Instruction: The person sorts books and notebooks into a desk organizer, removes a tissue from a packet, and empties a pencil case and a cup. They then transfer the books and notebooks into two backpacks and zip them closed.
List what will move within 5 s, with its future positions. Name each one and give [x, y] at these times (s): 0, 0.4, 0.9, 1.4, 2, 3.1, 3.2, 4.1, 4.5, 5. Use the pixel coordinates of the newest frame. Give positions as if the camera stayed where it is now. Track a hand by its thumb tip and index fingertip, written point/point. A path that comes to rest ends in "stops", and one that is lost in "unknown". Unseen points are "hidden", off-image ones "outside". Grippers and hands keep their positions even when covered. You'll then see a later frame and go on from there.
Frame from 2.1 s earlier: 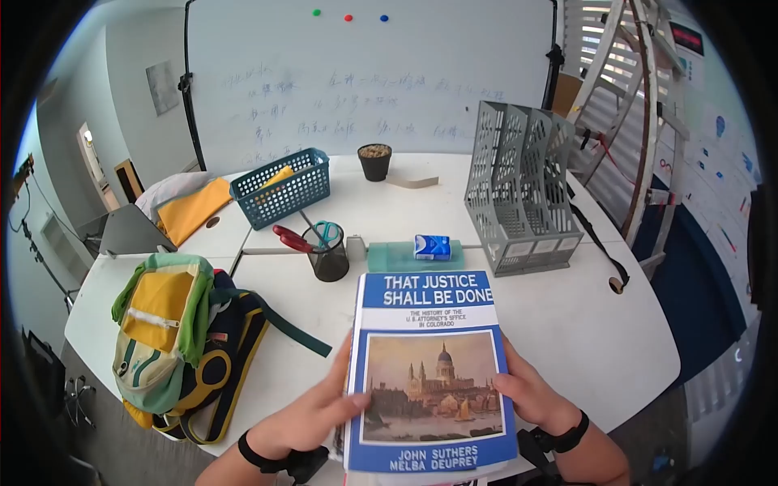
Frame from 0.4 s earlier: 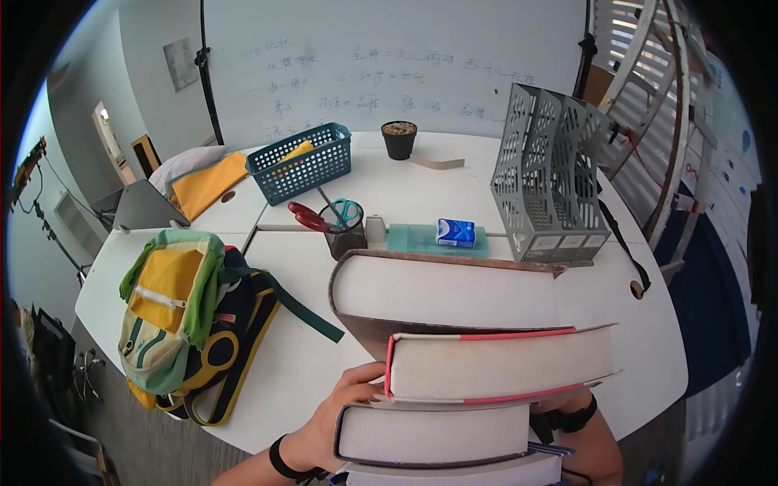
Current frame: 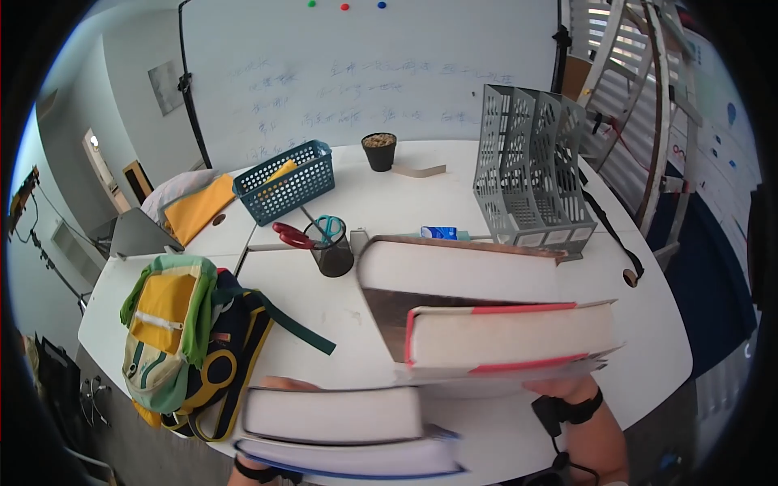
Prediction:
blue That Justice Shall Be Done book: [350, 457] [351, 309] [388, 330] [455, 289] hidden hidden hidden hidden hidden hidden
dark Bloody Harvest book with yellow spine: [334, 414] [308, 263] [364, 276] [413, 303] hidden hidden hidden hidden hidden hidden
thick brown USA book: [456, 277] [453, 306] [495, 326] [477, 339] [391, 248] hidden hidden [427, 351] stops
red, white and black Chinese book: [511, 337] [531, 386] [521, 394] [519, 393] [376, 298] [406, 236] [423, 194] [538, 246] [540, 188] [502, 159]
translucent folder of white paper: [511, 379] hidden hidden hidden [386, 390] [397, 355] [404, 334] [336, 250] [461, 301] [487, 284]
left hand: [277, 404]/[296, 387] [326, 342]/[305, 299] [355, 361]/[347, 304] [400, 404]/[390, 314] [397, 375]/[391, 312] [332, 340]/[320, 282] [330, 333]/[316, 276] [222, 256]/[216, 234] [382, 302]/[372, 253] [386, 295]/[377, 276]
right hand: [516, 384]/[525, 305] [530, 411]/[520, 328] [531, 393]/[527, 293] [496, 416]/[489, 349] [458, 393]/[491, 279] [466, 336]/[488, 250] [499, 350]/[520, 232] [587, 291]/[589, 236] [539, 322]/[576, 237] [518, 367]/[538, 279]

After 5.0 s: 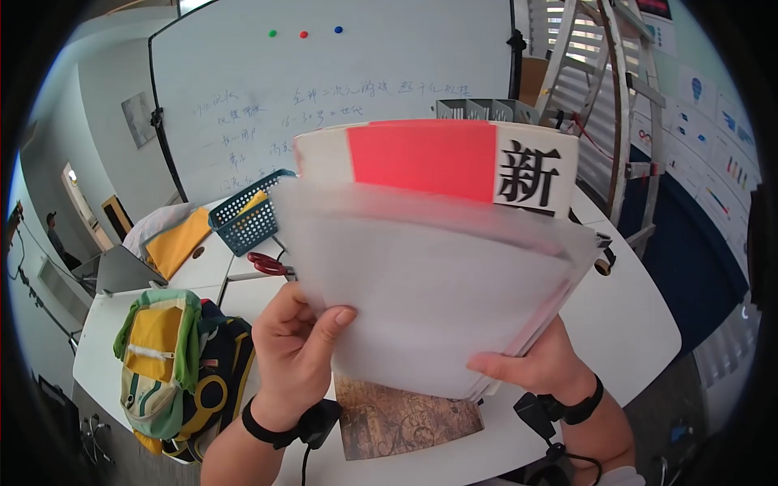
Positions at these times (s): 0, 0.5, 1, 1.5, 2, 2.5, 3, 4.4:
red, white and black Chinese book: [438, 176] [607, 93] [497, 120] [472, 160] [504, 126] [484, 174] [457, 187] [483, 127]
translucent folder of white paper: [432, 292] [561, 153] [475, 159] [457, 173] [472, 162] [537, 169] [527, 226] [530, 135]
left hand: [340, 309]/[331, 293] [301, 351]/[298, 337] [323, 364]/[318, 347] [325, 365]/[322, 350] [325, 367]/[322, 355] [320, 356]/[307, 291] [402, 309]/[393, 236] [291, 359]/[280, 326]
right hand: [474, 364]/[485, 281] [579, 179]/[593, 166] [479, 175]/[506, 164] [455, 211]/[473, 199] [481, 183]/[501, 170] [588, 175]/[552, 161] [406, 330]/[426, 217] [475, 164]/[488, 154]

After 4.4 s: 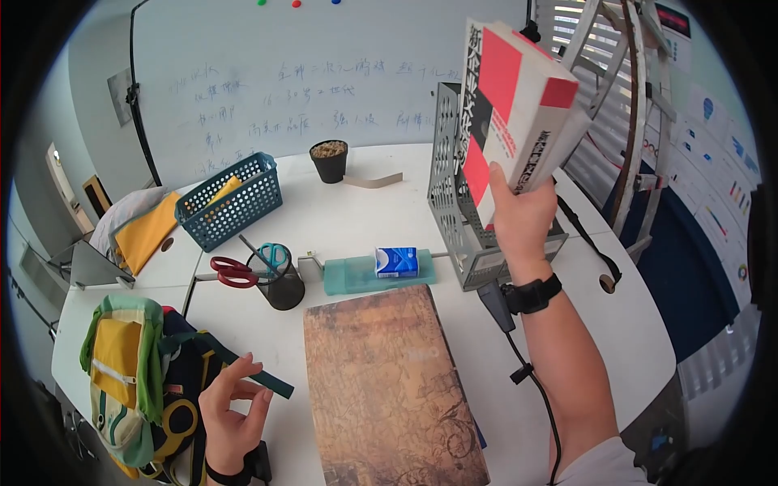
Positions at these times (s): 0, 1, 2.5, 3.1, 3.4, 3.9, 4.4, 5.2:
blue That Justice Shall Be Done book: [481, 440] [481, 440] [481, 440] [481, 440] [481, 440] [481, 440] [400, 401] [424, 375]
thick brown USA book: [391, 389] [391, 389] [500, 336] [583, 153] [530, 158] [531, 183] [539, 192] [539, 192]
red, white and black Chinese book: [517, 122] [485, 176] hidden [492, 183] stops
translucent folder of white paper: [569, 140] [514, 175] hidden [509, 202] stops
left hand: [264, 394]/[249, 357] [264, 392]/[258, 365] outside/[294, 367] [305, 394]/[297, 360] [305, 391]/[297, 359] [311, 393]/[302, 361] [332, 412]/[318, 371] [393, 485]/[359, 389]
right hand: [498, 166]/[513, 155] [475, 203]/[499, 182] [593, 415]/[586, 310] [564, 185]/[584, 173] [510, 188]/[536, 172] [505, 230]/[530, 206] [439, 379]/[443, 337] [468, 395]/[480, 317]

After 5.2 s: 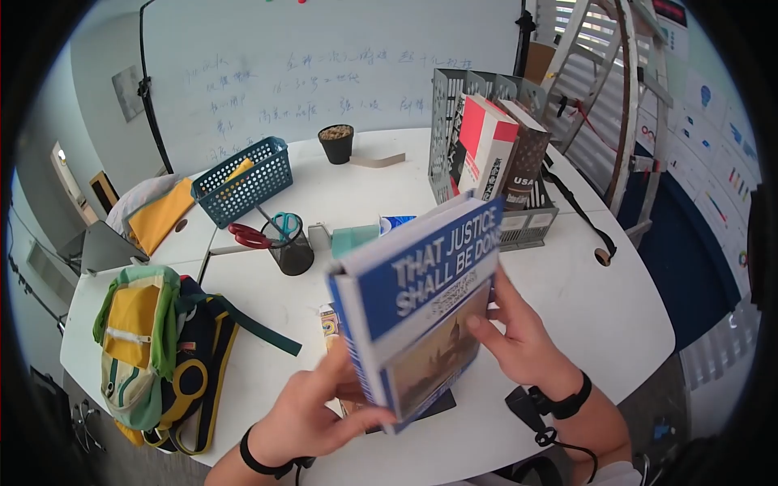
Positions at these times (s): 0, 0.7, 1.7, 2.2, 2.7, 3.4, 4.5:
blue That Justice Shall Be Done book: [419, 310] [487, 309] [459, 257] [616, 236] [589, 134] [534, 162] hidden
dark Bloody Harvest book with yellow spine: [346, 358] [346, 358] [346, 358] [346, 358] [382, 361] [385, 365] [569, 227]
left hand: [390, 420]/[360, 312] [451, 421]/[465, 331] [515, 386]/[528, 313] [367, 397]/[336, 296] [347, 381]/[313, 324] [368, 351]/[336, 311] [579, 305]/[551, 222]
right hand: [460, 330]/[470, 262] [453, 446]/[451, 321] [450, 398]/[464, 295] [612, 296]/[628, 265] [583, 150]/[587, 141] [535, 158]/[531, 153] [553, 301]/[603, 246]

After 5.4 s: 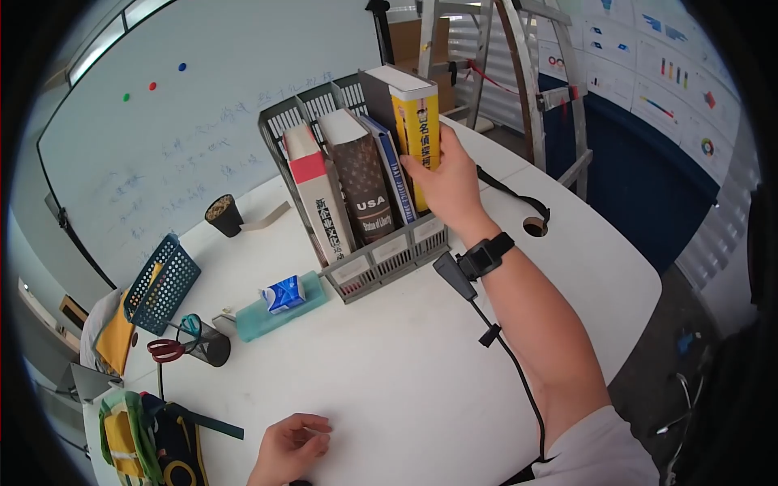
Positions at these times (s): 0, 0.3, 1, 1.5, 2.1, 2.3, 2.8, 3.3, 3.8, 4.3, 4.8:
dark Bloody Harvest book with yellow spine: [413, 134] [407, 152] [404, 174] [410, 172] stops
blue tissue packet: [283, 294] [283, 294] [283, 294] [283, 294] [283, 294] [283, 294] [301, 406] [305, 427] [292, 435] [318, 445] [320, 440]
left hand: [324, 435]/[325, 424] [323, 424]/[324, 416] [321, 425]/[321, 415] [321, 427]/[321, 415] [277, 366]/[253, 329] [284, 314]/[255, 270] [302, 430]/[290, 402] [273, 448]/[260, 437] [277, 453]/[266, 443] [285, 463]/[273, 459] [284, 458]/[273, 457]
right hand: [404, 155]/[424, 128] [402, 176]/[422, 145] [403, 166]/[409, 135] [393, 253]/[394, 233] [382, 362]/[376, 337] [367, 412]/[356, 400] [362, 405]/[349, 378] [297, 442]/[289, 422] [298, 458]/[284, 435] [294, 446]/[283, 432] [293, 441]/[290, 433]

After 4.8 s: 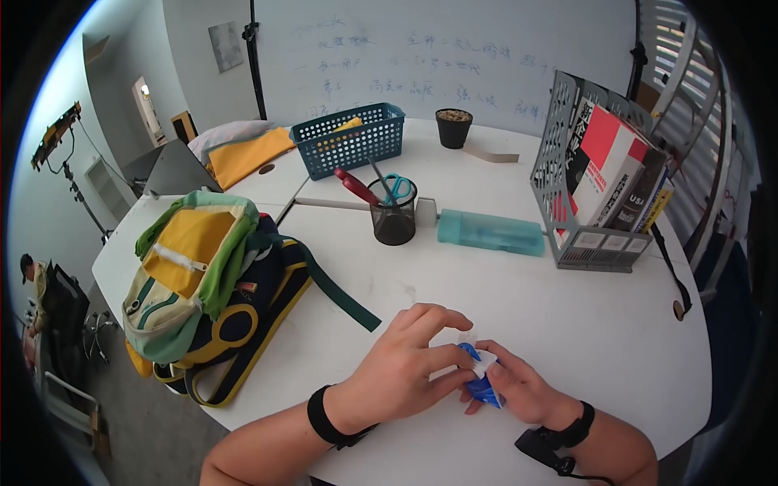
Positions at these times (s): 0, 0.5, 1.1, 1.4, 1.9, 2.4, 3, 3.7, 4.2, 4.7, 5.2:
white tissue: [483, 362] [445, 339] [441, 375] [444, 383] [444, 385] [461, 374] [452, 365] [462, 347] [466, 349] [466, 348] [455, 355]
left hand: [461, 376]/[463, 369] [421, 346]/[413, 341] [460, 377]/[471, 363] [464, 383]/[471, 373] [458, 385]/[462, 378] [461, 388]/[468, 368] [438, 369]/[436, 355] [465, 387]/[474, 374] [459, 388]/[463, 385] [461, 385]/[456, 376] [452, 383]/[451, 365]
right hand: [491, 361]/[461, 352] [495, 352]/[464, 352] [478, 376]/[455, 352] [464, 401]/[455, 361] [460, 407]/[452, 373] [463, 405]/[455, 381] [465, 400]/[462, 379] [466, 408]/[451, 368] [467, 399]/[454, 369] [461, 410]/[451, 374] [464, 398]/[458, 362]

